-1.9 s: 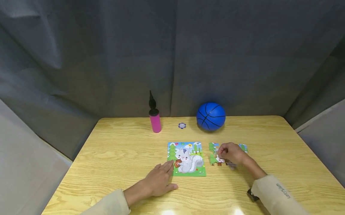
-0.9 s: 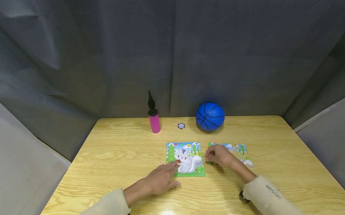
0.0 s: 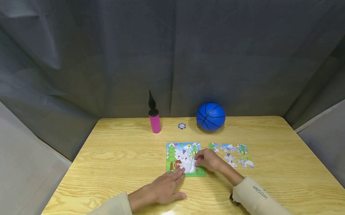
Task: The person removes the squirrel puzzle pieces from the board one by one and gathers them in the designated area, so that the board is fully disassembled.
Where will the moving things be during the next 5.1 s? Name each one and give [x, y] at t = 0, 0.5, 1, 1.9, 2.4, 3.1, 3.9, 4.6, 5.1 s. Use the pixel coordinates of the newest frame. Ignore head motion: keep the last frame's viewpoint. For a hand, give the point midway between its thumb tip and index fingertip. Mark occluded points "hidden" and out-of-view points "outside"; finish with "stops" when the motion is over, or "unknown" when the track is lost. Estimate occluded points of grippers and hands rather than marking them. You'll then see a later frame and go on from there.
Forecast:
corner puzzle piece with white tail and grass: [197, 169] [198, 169] [198, 168] [231, 167] [248, 175] [253, 178] stops
right hand: [200, 161] [200, 159] [202, 156] [233, 156] [248, 161] [251, 163] [218, 155] [193, 159] [188, 161]

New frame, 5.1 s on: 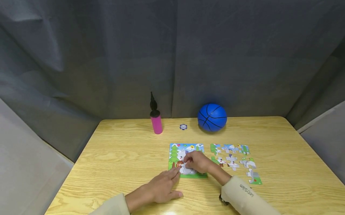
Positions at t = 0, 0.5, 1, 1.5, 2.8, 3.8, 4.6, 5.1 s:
puzzle piece with white squirrel body: [188, 170] [188, 170] [187, 169] [196, 167] [237, 176] stops
right hand: [190, 162] [190, 163] [189, 162] [198, 158] [236, 168] [233, 157] [194, 156] [185, 159]

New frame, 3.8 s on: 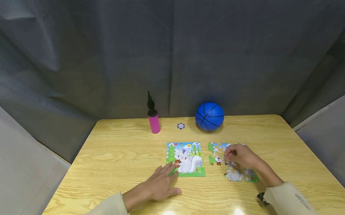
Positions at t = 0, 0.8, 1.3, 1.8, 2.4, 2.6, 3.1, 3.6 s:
corner puzzle piece with acorn and tree trunk: [176, 165] [176, 165] [176, 165] [174, 168] [175, 168] [176, 168] [189, 167] [207, 168]
left hand: [185, 178] [183, 175] [178, 175] [177, 176] unknown
right hand: [230, 156] [192, 155] [183, 158] [180, 160] [181, 159] [182, 158] [193, 156] [210, 157]

